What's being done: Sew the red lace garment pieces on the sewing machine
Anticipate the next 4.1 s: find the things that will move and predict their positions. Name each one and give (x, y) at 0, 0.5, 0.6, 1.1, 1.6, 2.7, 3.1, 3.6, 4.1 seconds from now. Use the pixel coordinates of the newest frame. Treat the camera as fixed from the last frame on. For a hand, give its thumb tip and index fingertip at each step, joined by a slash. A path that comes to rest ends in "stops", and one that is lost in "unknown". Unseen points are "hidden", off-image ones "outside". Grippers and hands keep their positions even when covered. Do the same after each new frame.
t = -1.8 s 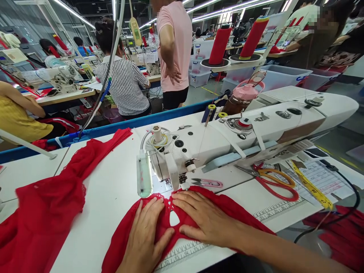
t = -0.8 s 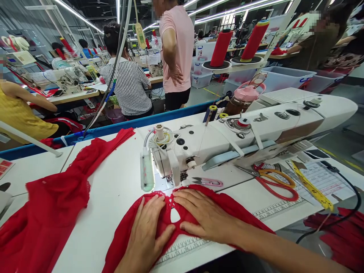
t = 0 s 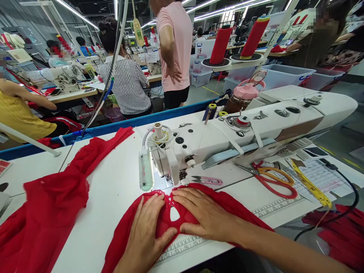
left hand: (168, 224)/(164, 200) (170, 227)/(166, 200) (170, 227)/(166, 200) (169, 226)/(166, 198) (169, 226)/(166, 198) (168, 226)/(165, 200) (168, 224)/(166, 200) (156, 212)/(153, 195) (183, 243)/(185, 228)
right hand: (181, 232)/(171, 199) (183, 232)/(172, 200) (184, 232)/(172, 199) (183, 232)/(173, 199) (184, 232)/(172, 199) (184, 234)/(174, 199) (183, 234)/(173, 201) (192, 195)/(184, 185) (187, 225)/(183, 223)

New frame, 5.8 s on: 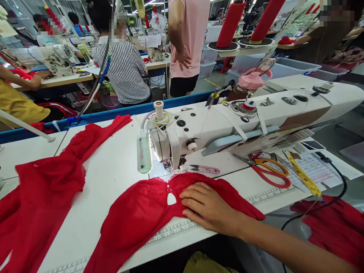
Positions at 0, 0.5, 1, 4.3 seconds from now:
red lace bra with keyhole: (169, 203) (170, 203) (171, 201) (124, 209)
right hand: (185, 210)/(181, 204) (184, 209)/(182, 204) (185, 211)/(183, 206) (126, 201)/(136, 193)

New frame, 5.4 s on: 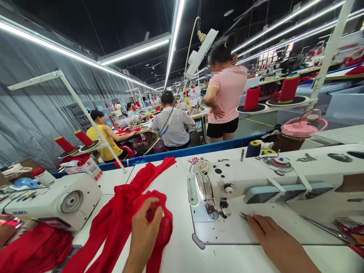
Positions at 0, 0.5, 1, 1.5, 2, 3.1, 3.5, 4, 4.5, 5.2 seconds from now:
red lace bra with keyhole: (156, 221) (168, 235) (167, 234) (167, 237) (167, 238) (167, 237) (167, 236) stops
pink thread snips: (247, 218) (204, 246) (208, 243) (207, 257) (206, 253) (207, 254) (217, 258) (213, 248) (205, 254) (203, 251)
left hand: (161, 206)/(157, 205) (188, 239)/(187, 239) (190, 245)/(194, 251) (194, 244)/(198, 245) (194, 248)/(199, 246) (194, 251)/(199, 250) (194, 250)/(198, 249) (196, 254)/(199, 257) (192, 247)/(195, 250) (194, 250)/(197, 252)
right hand: (268, 230)/(247, 220) (195, 247)/(199, 255) (201, 243)/(207, 252) (205, 261)/outside (204, 258)/outside (202, 256)/outside (205, 256)/(213, 269) (203, 248)/(212, 262) (205, 261)/outside (203, 256)/outside

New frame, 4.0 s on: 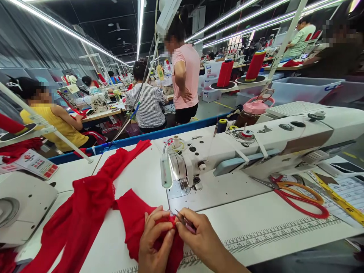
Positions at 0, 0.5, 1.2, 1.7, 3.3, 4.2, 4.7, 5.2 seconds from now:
red lace bra with keyhole: (142, 220) (140, 219) (142, 218) (142, 219) (141, 260) (152, 262) outside (140, 211)
pink thread snips: (185, 222) (178, 230) (177, 228) hidden (223, 202) stops
right hand: (177, 222)/(185, 232) (178, 235)/(183, 246) (177, 230)/(183, 244) (175, 223)/(182, 245) outside (154, 235)/(153, 243) (138, 255)/(140, 256) (163, 205)/(165, 211)

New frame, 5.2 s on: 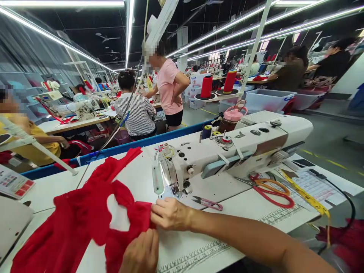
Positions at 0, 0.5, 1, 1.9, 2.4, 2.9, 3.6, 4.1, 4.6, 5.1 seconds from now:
red lace bra with keyhole: (132, 221) (149, 208) (147, 202) (146, 197) (147, 192) (145, 189) stops
left hand: (145, 241)/(156, 236) (183, 245)/(175, 223) (178, 228)/(172, 206) (182, 232)/(176, 209) unknown
right hand: (156, 213)/(158, 219) (186, 203)/(178, 203) (190, 203)/(179, 205) (190, 211)/(178, 207) (190, 205)/(177, 198) (189, 204)/(184, 208) (187, 201)/(182, 202) (187, 202)/(181, 201) (188, 205)/(183, 206) (188, 203)/(188, 208)

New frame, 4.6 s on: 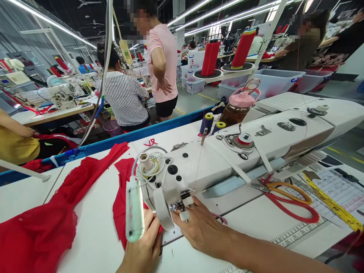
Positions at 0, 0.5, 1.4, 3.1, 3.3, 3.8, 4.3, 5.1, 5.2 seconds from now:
red lace bra with keyhole: (123, 205) (122, 205) (124, 205) (112, 235) (106, 255) outside outside (166, 262) (166, 263)
left hand: (155, 223)/(166, 216) (157, 224)/(167, 214) (162, 233)/(168, 214) (115, 228)/(118, 225) (96, 259)/(101, 248) outside outside outside/(161, 261) outside/(161, 270)
right hand: (182, 221)/(176, 221) (182, 219)/(182, 224) (182, 222)/(177, 224) (184, 205)/(184, 214) (180, 221)/(179, 231) outside outside (197, 271)/(185, 249) outside/(185, 250)

